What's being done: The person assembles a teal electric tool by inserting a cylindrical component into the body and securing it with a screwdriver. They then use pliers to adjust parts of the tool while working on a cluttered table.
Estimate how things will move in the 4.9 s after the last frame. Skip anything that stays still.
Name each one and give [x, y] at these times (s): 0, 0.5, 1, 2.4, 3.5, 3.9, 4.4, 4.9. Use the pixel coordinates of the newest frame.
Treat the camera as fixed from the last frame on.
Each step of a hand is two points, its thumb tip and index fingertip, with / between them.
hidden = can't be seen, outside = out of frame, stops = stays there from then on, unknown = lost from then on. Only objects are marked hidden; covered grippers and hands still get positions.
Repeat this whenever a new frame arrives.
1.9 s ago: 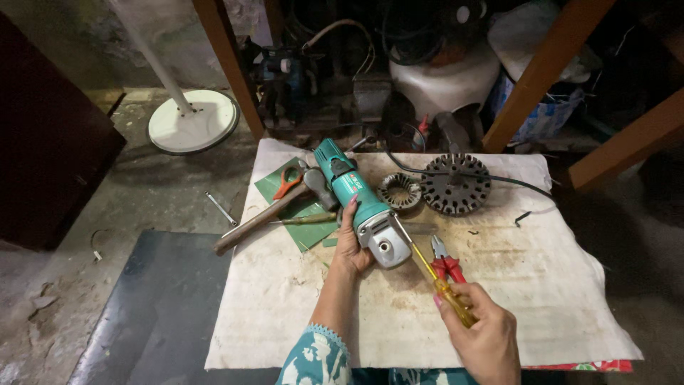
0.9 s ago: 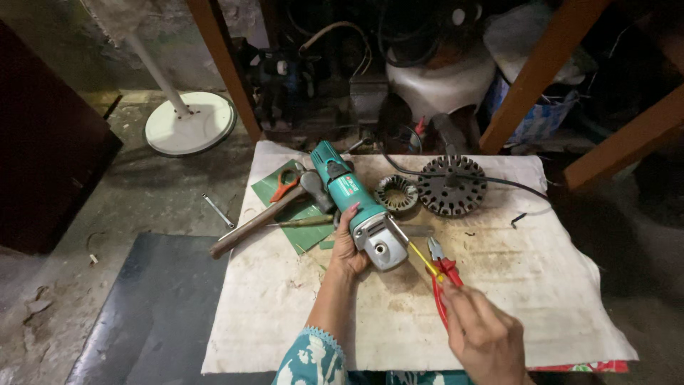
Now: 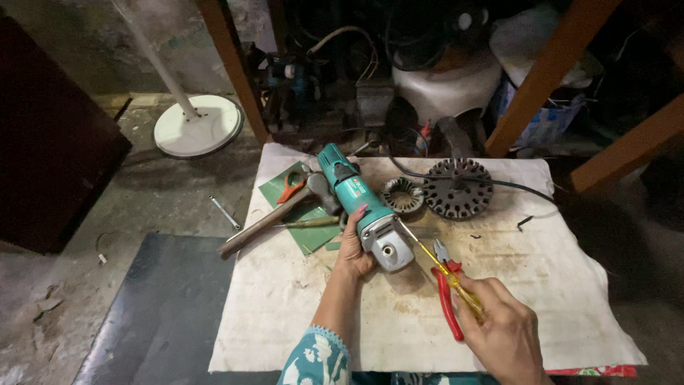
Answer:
yellow-handled screwdriver: [447, 274] [441, 276] [447, 285] [441, 280] [481, 270] stops
red-handled pliers: [449, 280] [449, 280] [449, 280] [449, 280] [446, 279] [446, 333] [416, 262] [418, 260]
left hand: [363, 208]/[382, 209] [361, 207]/[379, 208] [362, 209]/[379, 208] [362, 208]/[380, 209] [347, 203]/[393, 212] [338, 205]/[389, 216] stops
right hand: [458, 298]/[461, 277] [452, 297]/[454, 288] [463, 295]/[457, 298] [447, 306]/[451, 294] [433, 298]/[459, 262] [451, 325]/[446, 301] [434, 247]/[423, 235] [435, 239]/[426, 232]

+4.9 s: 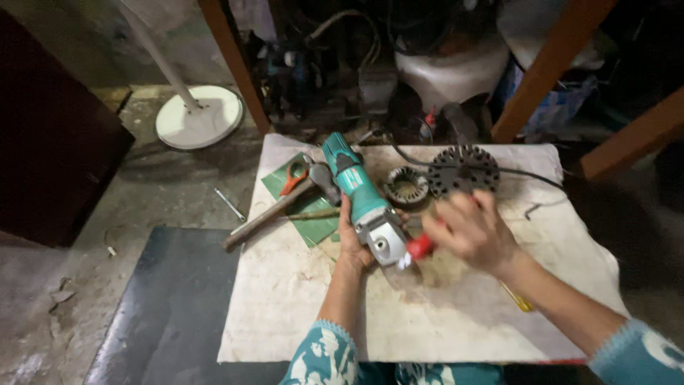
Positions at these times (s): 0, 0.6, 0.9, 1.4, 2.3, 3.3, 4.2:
red-handled pliers: [421, 247] [426, 279] [439, 261] [415, 265] [408, 269] [417, 255] [428, 246]
left hand: [339, 194]/[390, 201] [349, 192]/[389, 195] [361, 194]/[386, 191] [371, 195]/[393, 196] [374, 200]/[388, 195] [369, 198]/[390, 197] [340, 196]/[378, 198]
right hand: [440, 226]/[430, 219] [435, 253]/[425, 249] [460, 256]/[450, 227] [424, 248]/[420, 232] [448, 254]/[417, 231] [450, 244]/[430, 230] [452, 252]/[441, 230]

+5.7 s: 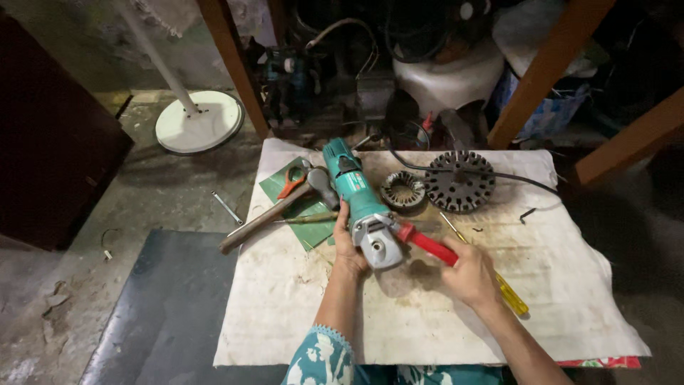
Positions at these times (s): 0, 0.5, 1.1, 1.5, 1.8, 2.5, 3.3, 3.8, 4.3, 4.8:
yellow-handled screwdriver: [487, 264] [487, 264] [474, 263] [487, 267] [452, 283] [431, 281] stops
red-handled pliers: [421, 241] [446, 268] stops
left hand: [341, 201]/[379, 205] [353, 207]/[379, 204] [357, 208]/[394, 209] [362, 207]/[393, 208] [365, 206]/[380, 203] [366, 206]/[379, 200] [366, 207]/[382, 201] [367, 205]/[385, 201] [367, 207]/[378, 201] [368, 206]/[385, 203]
right hand: [445, 264]/[436, 250] [459, 291]/[474, 263] [480, 284]/[491, 274] [497, 288]/[508, 283] [470, 315]/[479, 294] [447, 308]/[455, 291] stops

